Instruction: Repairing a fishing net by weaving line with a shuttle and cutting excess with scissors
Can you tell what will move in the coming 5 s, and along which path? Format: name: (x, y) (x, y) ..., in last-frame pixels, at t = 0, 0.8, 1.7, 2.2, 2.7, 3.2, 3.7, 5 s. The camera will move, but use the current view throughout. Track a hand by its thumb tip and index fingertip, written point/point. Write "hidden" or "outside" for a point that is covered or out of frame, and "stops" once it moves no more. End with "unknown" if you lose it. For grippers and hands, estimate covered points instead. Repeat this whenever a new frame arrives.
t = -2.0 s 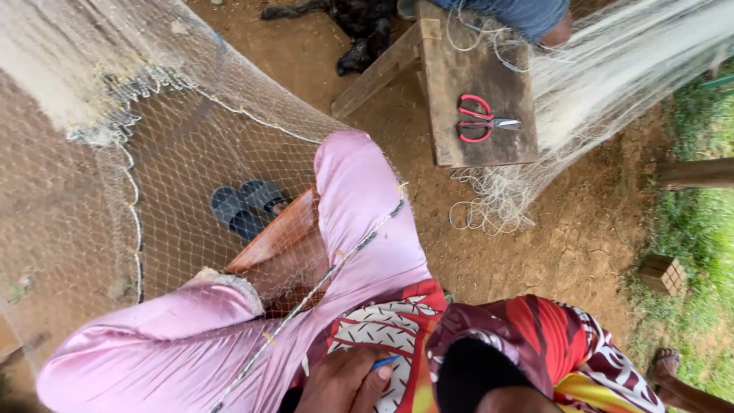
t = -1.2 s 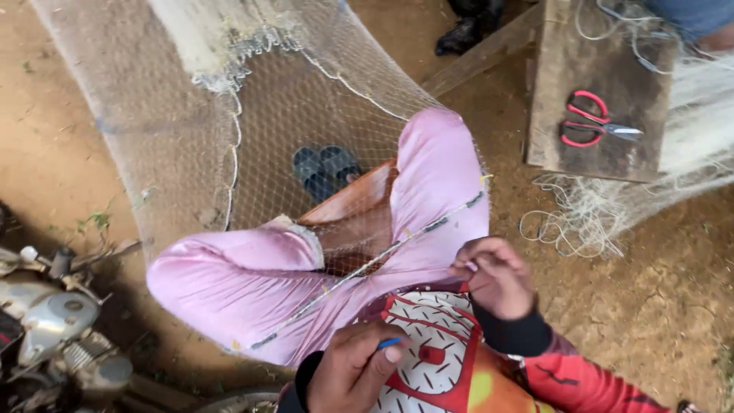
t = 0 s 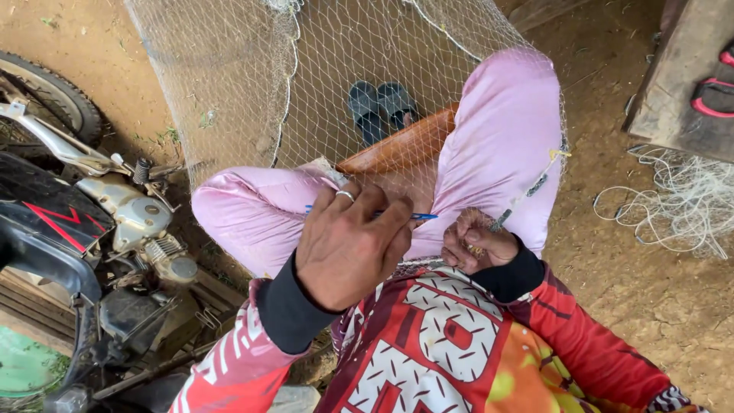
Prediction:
blue netting shuttle: (373, 213) (450, 234) (484, 234) (505, 226) (581, 176) (493, 193) (415, 202) (434, 263)
white fishing net with weighted edge rope: (338, 103) (348, 90) (366, 87) (359, 84) (355, 90) (354, 89) (376, 83) (370, 83)
left hand: (406, 220)/(402, 202) (483, 255)/(486, 236) (505, 252)/(512, 236) (539, 240)/(547, 232) (629, 194)/(623, 191) (514, 209)/(540, 195) (437, 212)/(449, 203) (434, 264)/(451, 263)
right hand: (471, 238)/(465, 234) (451, 259)/(435, 232) (447, 232)/(438, 224) (453, 229)/(442, 225) (449, 223)/(444, 221) (451, 227)/(453, 224) (469, 214)/(462, 220) (437, 235)/(427, 228)

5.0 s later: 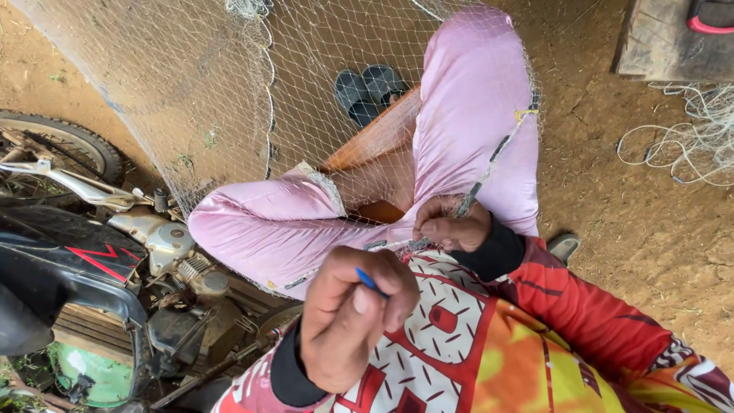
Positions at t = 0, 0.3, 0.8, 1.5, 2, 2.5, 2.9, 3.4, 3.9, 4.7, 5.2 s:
blue netting shuttle: (372, 286) (288, 201) (273, 189) (296, 152) (358, 176) (475, 306) (387, 277) (379, 246) (387, 235) stops
left hand: (370, 287)/(390, 282) (285, 214)/(305, 206) (250, 185)/(268, 178) (281, 135)/(298, 136) (346, 189)/(373, 177) (492, 317)/(503, 305) (387, 286)/(395, 259) (373, 257)/(380, 244) (385, 241)/(392, 230) (392, 247)/(400, 239) (389, 246)/(397, 241)
right hand: (432, 228)/(421, 223) (430, 228)/(427, 229) (433, 225)/(433, 221) (432, 221)/(430, 218) (434, 221)/(429, 218) (462, 214)/(450, 229) (473, 200)/(458, 227) (463, 208)/(452, 229) (473, 202)/(463, 235) (476, 201)/(464, 254) (469, 202)/(463, 254)

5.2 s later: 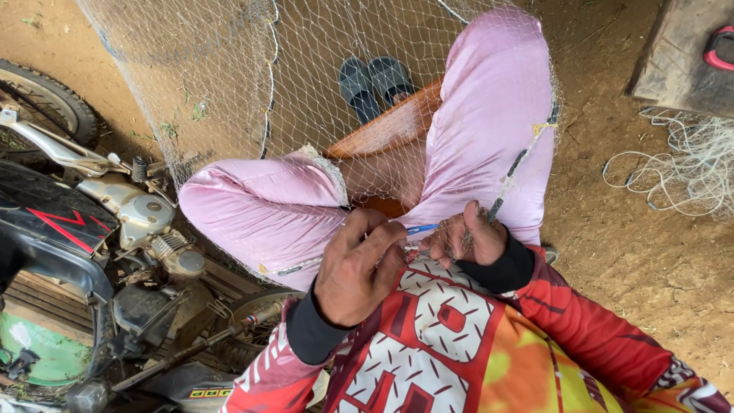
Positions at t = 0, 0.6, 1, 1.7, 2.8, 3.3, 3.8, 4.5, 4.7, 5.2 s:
blue netting shuttle: (404, 233) (401, 232) (400, 236) (445, 352) (399, 302) (428, 316) (430, 356) (296, 332) (278, 303) (310, 185)
white fishing net with weighted edge rope: (321, 89) (323, 94) (316, 98) (315, 99) (325, 98) (328, 95) (342, 96) (341, 93) (336, 92) (310, 96)
left hand: (398, 242)/(408, 238) (397, 241)/(407, 239) (402, 243)/(409, 236) (456, 367)/(469, 361) (430, 304)/(437, 298) (434, 328)/(458, 312) (422, 365)/(456, 349) (282, 312)/(305, 265) (263, 283)/(289, 236) (329, 191)/(312, 183)
right hand: (475, 206)/(462, 256) (475, 207)/(465, 255) (474, 206)/(464, 253) (459, 229)/(462, 250) (449, 233)/(445, 224) (442, 240)/(440, 231) (436, 253)/(434, 251) (442, 251)/(442, 243) (445, 246)/(443, 240) (472, 211)/(467, 206)

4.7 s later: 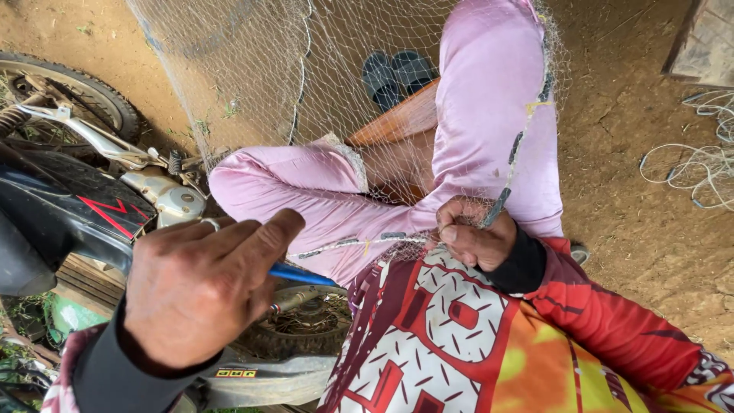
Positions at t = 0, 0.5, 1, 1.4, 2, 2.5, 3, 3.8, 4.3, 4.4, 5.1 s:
blue netting shuttle: (275, 271) (310, 164) (389, 197) (372, 221) (391, 232) (392, 242) (386, 227) (410, 410) (394, 341) (433, 374) (496, 342)
white fishing net with weighted edge rope: (343, 84) (320, 91) (306, 97) (322, 92) (316, 99) (317, 99) (324, 95) (324, 92) (319, 97) (320, 97) (307, 94)
left hand: (263, 252)/(287, 208) (326, 168)/(313, 164) (387, 199)/(381, 185) (426, 218)/(419, 214) (432, 223)/(434, 222) (428, 244)/(421, 231) (397, 229)/(388, 210) (436, 387)/(432, 391) (401, 343)/(412, 319) (424, 371)/(442, 357) (465, 354)/(466, 341)
right hand: (450, 234)/(448, 228) (479, 201)/(474, 196) (477, 198)/(473, 197) (482, 202)/(472, 201) (463, 212)/(444, 198) (462, 217)/(445, 213) (456, 217)/(447, 214) (465, 210)/(452, 213) (468, 216)/(453, 202) (469, 219)/(458, 207) (490, 211)/(484, 192)

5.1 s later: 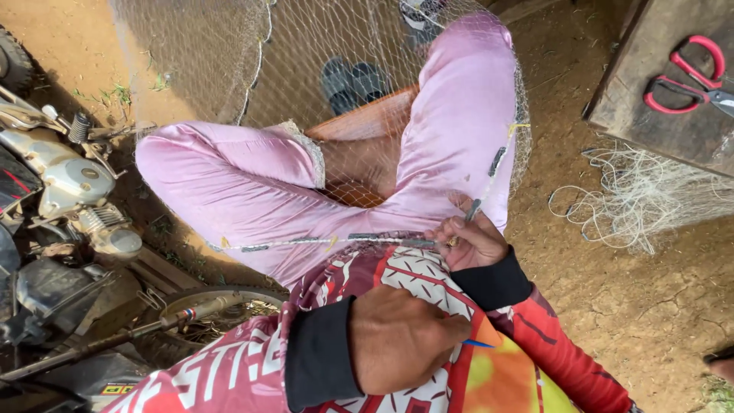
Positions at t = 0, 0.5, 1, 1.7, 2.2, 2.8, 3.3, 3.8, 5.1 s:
blue netting shuttle: (468, 342) (459, 327) (451, 330) (442, 329) (410, 225) (416, 222) (372, 301) (476, 335) (527, 367)
white fishing net with weighted edge rope: (302, 76) (319, 71) (336, 68) (339, 67) (339, 74) (322, 82) (323, 83) (345, 75) (345, 75)
left hand: (437, 353)/(439, 340) (445, 324)/(446, 319) (435, 333)/(451, 312) (428, 331)/(444, 318) (414, 232)/(405, 203) (425, 237)/(422, 204) (377, 303)/(385, 274) (455, 325)/(450, 321) (493, 352)/(505, 347)
right hand: (459, 224)/(455, 205) (447, 220)/(450, 210) (394, 200)/(420, 165) (405, 206)/(418, 178) (430, 211)/(425, 214) (423, 232)/(412, 231) (420, 217)/(421, 211) (454, 242)/(452, 228) (434, 248)/(443, 238)

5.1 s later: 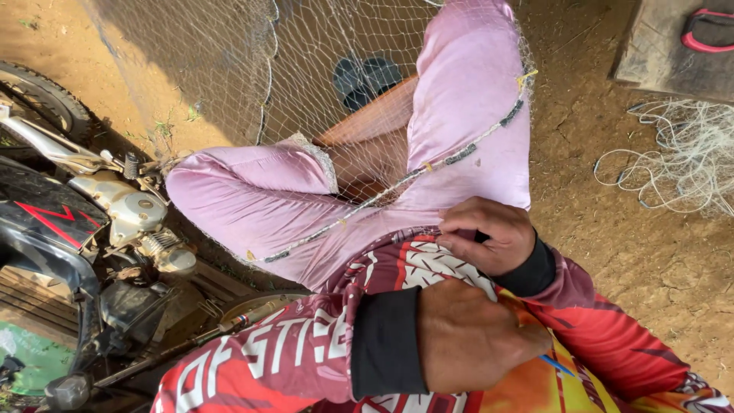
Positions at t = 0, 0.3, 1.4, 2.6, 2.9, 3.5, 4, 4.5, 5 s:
blue netting shuttle: (545, 358) (416, 229) (412, 197) (367, 237) (365, 242) (379, 226) (354, 250) (374, 355) (467, 365)
white fishing net with weighted edge rope: (314, 83) (314, 83) (300, 96) (284, 114) (289, 109) (297, 109) (304, 107) (303, 110) (303, 94)
left hand: (507, 345)/(521, 338) (434, 249)/(425, 204) (424, 207)/(415, 172) (394, 235)/(386, 209) (383, 241)/(388, 229) (396, 222)/(392, 210) (373, 236)/(377, 228) (376, 340)/(394, 327) (453, 348)/(481, 334)
right hand: (439, 241)/(444, 231) (442, 223)/(434, 214) (421, 212)/(429, 213) (411, 217)/(419, 214) (412, 214)/(418, 212) (408, 218)/(414, 214) (412, 209)/(417, 207) (420, 222)/(415, 215) (475, 201)/(465, 179)

